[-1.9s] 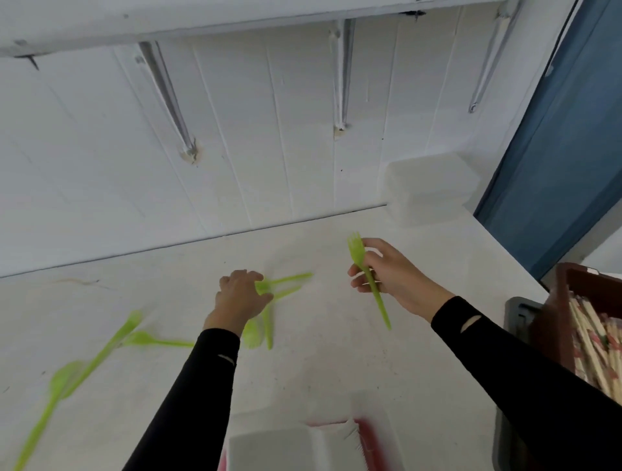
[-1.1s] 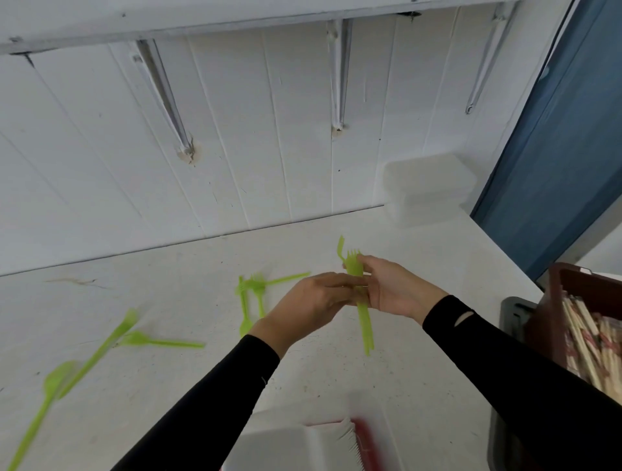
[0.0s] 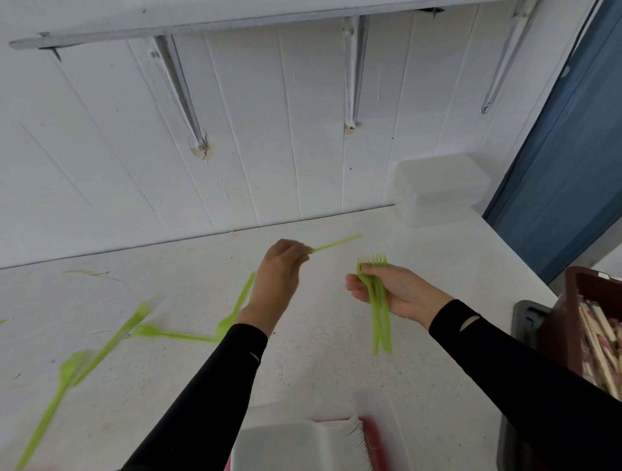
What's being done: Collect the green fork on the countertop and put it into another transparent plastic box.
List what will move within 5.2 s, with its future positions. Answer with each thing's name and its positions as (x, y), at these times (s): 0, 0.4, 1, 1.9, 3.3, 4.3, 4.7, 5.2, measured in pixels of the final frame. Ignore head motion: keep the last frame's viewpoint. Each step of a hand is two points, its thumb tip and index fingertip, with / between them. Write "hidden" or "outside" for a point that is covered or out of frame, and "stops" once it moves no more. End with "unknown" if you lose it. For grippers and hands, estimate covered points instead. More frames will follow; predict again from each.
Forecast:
bunch of green plastic forks: (378, 303) (374, 312) (367, 313) (379, 316) (367, 312) (363, 308) (340, 293) (220, 318)
green plastic fork: (328, 246) (387, 297) (379, 305) hidden hidden hidden hidden hidden
green plastic fork: (278, 310) (278, 310) (278, 310) (248, 304) hidden hidden hidden hidden
left hand: (302, 256)/(308, 251) (340, 284)/(376, 278) (337, 268)/(354, 257) (251, 320)/(238, 308) (347, 260)/(361, 267) (353, 253)/(353, 284) (316, 254)/(331, 268) (204, 248)/(218, 267)
right hand: (359, 271)/(352, 274) (355, 275)/(337, 279) (355, 260)/(333, 274) (351, 286)/(344, 285) (345, 246)/(321, 274) (351, 286)/(342, 293) (325, 277)/(324, 271) (216, 321)/(241, 335)

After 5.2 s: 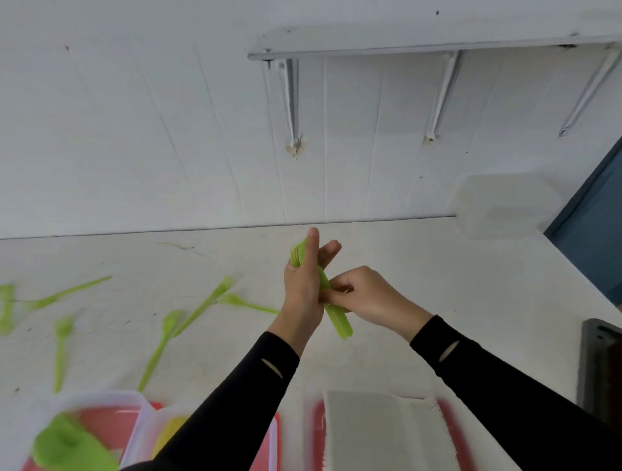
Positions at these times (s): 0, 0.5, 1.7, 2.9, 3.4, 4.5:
bunch of green plastic forks: (323, 289) (133, 289) (15, 343) outside outside outside
green plastic fork: (203, 307) (203, 307) (67, 316) hidden hidden hidden
green plastic fork: (61, 353) (61, 353) hidden (51, 356) (2, 361) hidden
green plastic fork: (68, 291) (68, 291) (68, 291) (68, 291) (68, 291) (82, 296)
left hand: (318, 228)/(324, 247) (156, 242)/(165, 256) (14, 296)/(32, 300) outside outside outside
right hand: (318, 292)/(336, 308) (224, 295)/(232, 305) (49, 315)/(58, 326) (38, 351)/(51, 336) outside (46, 305)/(42, 298)

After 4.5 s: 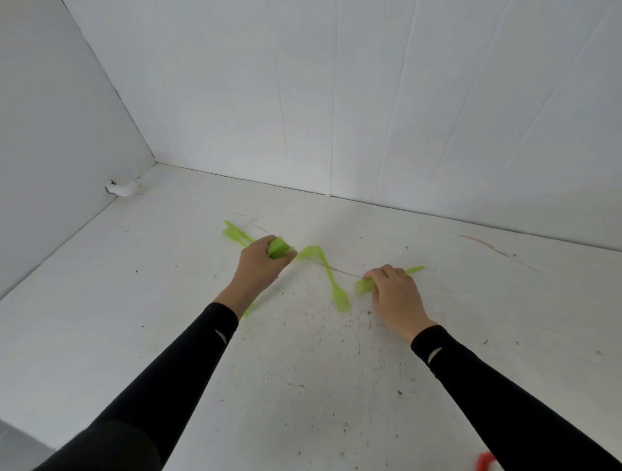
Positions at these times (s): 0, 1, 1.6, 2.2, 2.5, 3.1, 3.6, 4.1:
bunch of green plastic forks: (269, 262) (239, 246) (254, 264) (302, 292) (268, 308) (309, 298) (333, 317) (382, 359)
green plastic fork: (389, 279) (360, 279) (359, 283) (347, 302) (355, 305) (363, 331) hidden hidden
green plastic fork: (332, 282) (332, 282) (317, 296) hidden hidden hidden hidden hidden
green plastic fork: (299, 255) (259, 252) hidden hidden hidden hidden hidden hidden
green plastic fork: (240, 236) (246, 245) (263, 238) (327, 297) (322, 297) (333, 317) hidden hidden
left hand: (292, 251)/(285, 254) (255, 247)/(245, 237) (280, 263)/(275, 253) (314, 298)/(317, 282) (296, 269)/(286, 269) (326, 278)/(317, 278) (335, 263)/(342, 271) (394, 307)/(389, 298)
right hand: (380, 288)/(367, 276) (352, 307)/(315, 289) (337, 300)/(327, 292) (347, 301)/(334, 286) (336, 307)/(319, 299) (349, 331)/(335, 322) (362, 289)/(360, 292) (418, 340)/(419, 324)

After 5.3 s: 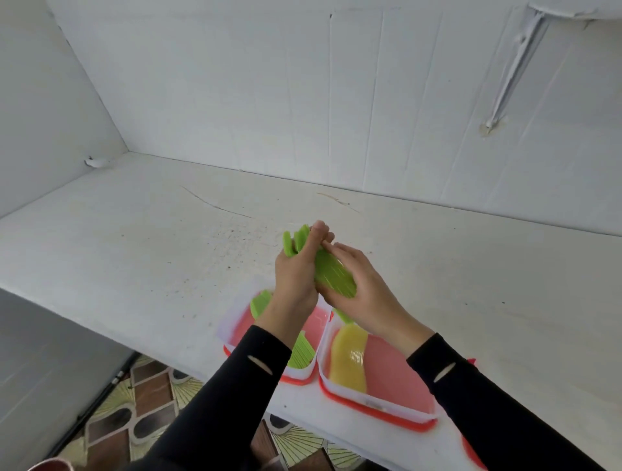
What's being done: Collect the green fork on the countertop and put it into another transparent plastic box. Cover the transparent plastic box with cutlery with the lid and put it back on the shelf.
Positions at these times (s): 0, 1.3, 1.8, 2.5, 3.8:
bunch of green plastic forks: (323, 264) (265, 276) (266, 265) (290, 325) (258, 323)
medium red lid: (277, 335) (277, 335) (277, 335) (277, 335) (270, 262)
left hand: (325, 228)/(329, 235) (252, 252)/(250, 248) (281, 280)/(275, 255) (282, 337)/(284, 310) (223, 237)/(235, 226)
right hand: (319, 285)/(324, 240) (280, 302)/(287, 269) (282, 294)/(288, 271) (329, 293)/(317, 287) (308, 288)/(303, 292)

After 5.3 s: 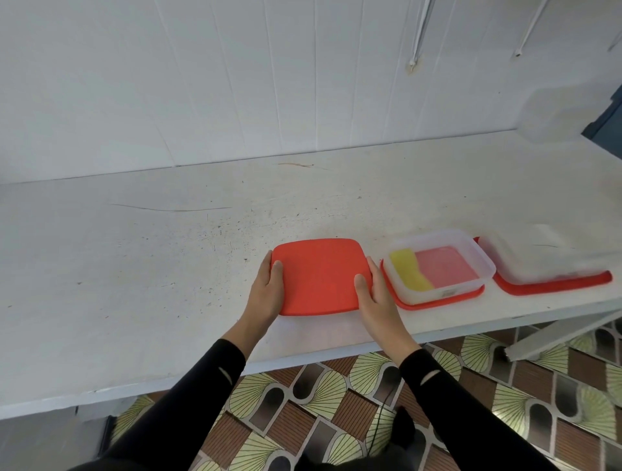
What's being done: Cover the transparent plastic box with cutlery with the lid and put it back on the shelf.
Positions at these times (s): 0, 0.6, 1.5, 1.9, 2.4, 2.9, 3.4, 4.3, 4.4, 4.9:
medium red lid: (320, 277) (317, 275) (306, 267) (310, 269) (310, 270) (302, 269) stops
transparent box with green cutlery: (321, 296) (318, 294) (307, 286) (312, 286) (311, 287) (300, 288) stops
small red lid: (434, 275) (434, 275) (434, 275) (434, 275) (434, 275) (431, 274) (420, 221) (439, 244) (437, 245) (433, 248)
small transparent box with yellow cutlery: (438, 265) (438, 265) (438, 265) (438, 265) (438, 265) (433, 265) (440, 265) (429, 267) stops
left hand: (275, 259)/(276, 246) (279, 268)/(291, 254) (284, 294)/(297, 278) (261, 237)/(279, 254) (263, 241)/(273, 251) (375, 247)/(374, 247) (376, 202)/(376, 202) (393, 248)/(377, 234) (392, 251)/(375, 237) (388, 252)/(372, 243)
right hand: (357, 273)/(366, 254) (354, 273)/(355, 250) (332, 286)/(323, 266) (334, 225)/(332, 250) (336, 222)/(335, 230) (483, 266)/(461, 233) (490, 259)/(467, 237) (462, 237)/(460, 218) (460, 238)/(458, 220) (465, 242)/(458, 226)

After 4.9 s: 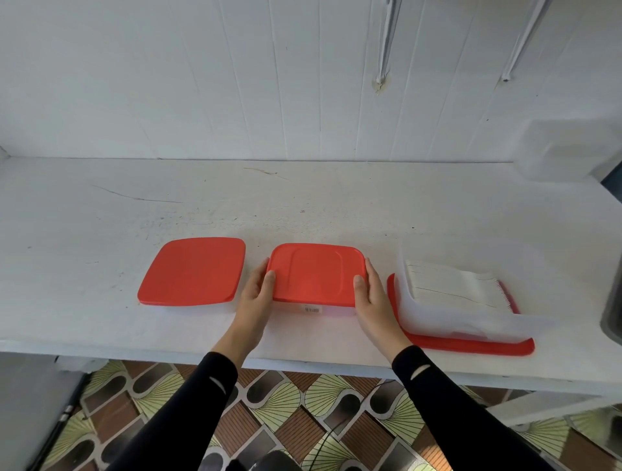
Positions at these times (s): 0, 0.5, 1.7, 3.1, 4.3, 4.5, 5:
small transparent box with yellow cutlery: (316, 295) (315, 291) (304, 288) stops
large red lid: (460, 317) (460, 317) (448, 317) (469, 249) (471, 252) (470, 253) (433, 212)
large transparent box with white napkins: (468, 294) (468, 294) (460, 297) (450, 277) (453, 279) (451, 279) (419, 239)
left hand: (271, 270)/(268, 258) (282, 237)/(284, 250) (398, 259)/(394, 263) (420, 232)/(409, 228) (462, 246)/(422, 219) (458, 245)/(423, 220) (405, 205)/(391, 188)
right hand: (356, 275)/(365, 257) (357, 243)/(351, 261) (547, 258)/(545, 257) (547, 218)/(526, 218) (521, 233)/(511, 208) (520, 235)/(513, 210) (479, 194)/(471, 180)

